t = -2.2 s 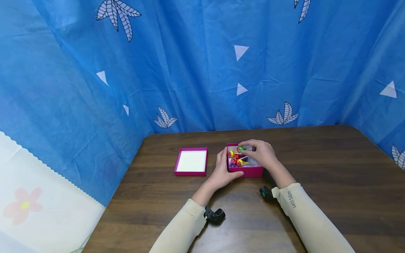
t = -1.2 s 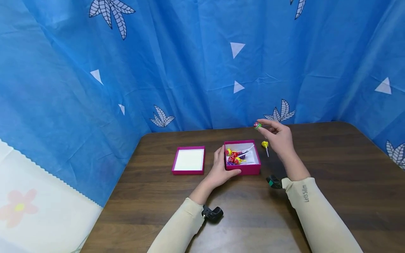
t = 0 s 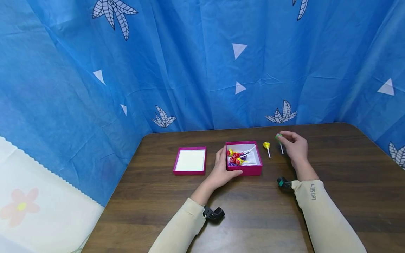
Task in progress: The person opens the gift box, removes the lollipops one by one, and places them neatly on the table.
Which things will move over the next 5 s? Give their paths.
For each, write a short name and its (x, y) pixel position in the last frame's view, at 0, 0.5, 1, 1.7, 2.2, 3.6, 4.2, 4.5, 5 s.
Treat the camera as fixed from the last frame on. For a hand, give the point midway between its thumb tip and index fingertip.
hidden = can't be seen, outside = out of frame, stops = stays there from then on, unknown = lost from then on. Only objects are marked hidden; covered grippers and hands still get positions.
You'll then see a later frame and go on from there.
green lollipop: (280, 139) (279, 143) (277, 147) (277, 147) (277, 147) hidden (277, 147) stops
right hand: (282, 133) (281, 137) (279, 141) (279, 141) (279, 140) (252, 133) (240, 149) (240, 155) (239, 161)

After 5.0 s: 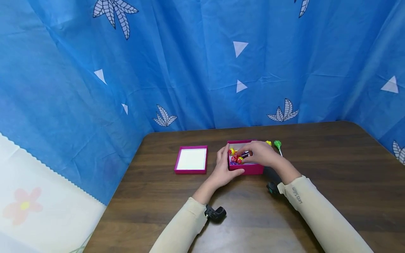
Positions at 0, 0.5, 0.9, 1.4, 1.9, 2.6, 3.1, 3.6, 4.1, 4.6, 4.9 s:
yellow lollipop with red top: (241, 160) (241, 160) (239, 160) (239, 158) (241, 150) (263, 136) (277, 134) (284, 137) (287, 140) (287, 144) (286, 145)
right hand: (240, 160) (239, 161) (238, 161) (239, 158) (242, 149) (265, 132) (278, 128) (288, 130) (293, 134) (291, 139) (290, 140)

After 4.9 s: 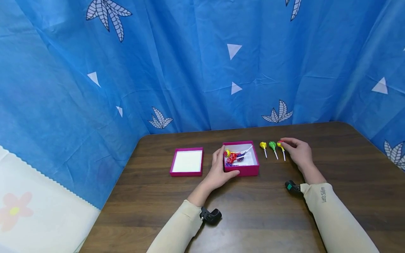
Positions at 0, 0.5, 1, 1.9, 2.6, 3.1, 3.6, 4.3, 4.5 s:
right hand: (284, 140) (283, 141) (283, 140) (285, 140) (286, 139) (288, 133) (274, 128) (246, 140) (242, 143)

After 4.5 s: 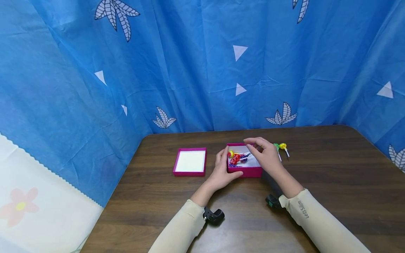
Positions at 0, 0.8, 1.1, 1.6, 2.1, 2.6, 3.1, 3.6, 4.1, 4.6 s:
purple lollipop: (232, 166) (232, 166) (232, 166) (232, 166) (232, 166) (231, 165) (231, 165) (232, 161) (235, 150) (243, 140)
right hand: (246, 144) (235, 156) (233, 162) (232, 166) (231, 168) (231, 169) (232, 167) (233, 160) (236, 149) (243, 139)

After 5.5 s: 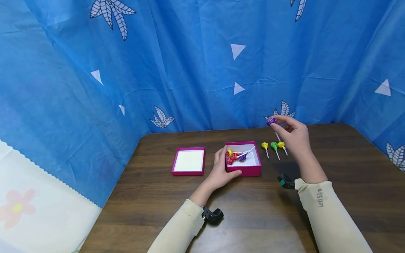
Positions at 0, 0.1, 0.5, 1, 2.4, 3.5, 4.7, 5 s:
purple lollipop: (273, 124) (276, 123) (286, 126) (291, 133) (291, 147) stops
right hand: (273, 120) (277, 119) (288, 121) (295, 128) (294, 143) (295, 142) (297, 126) (293, 120)

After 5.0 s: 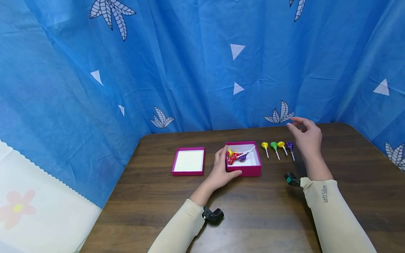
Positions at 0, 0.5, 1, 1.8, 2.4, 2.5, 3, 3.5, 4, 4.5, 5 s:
right hand: (292, 119) (281, 114) (257, 126) (240, 142) (236, 149) (235, 151) (233, 154) (231, 159) stops

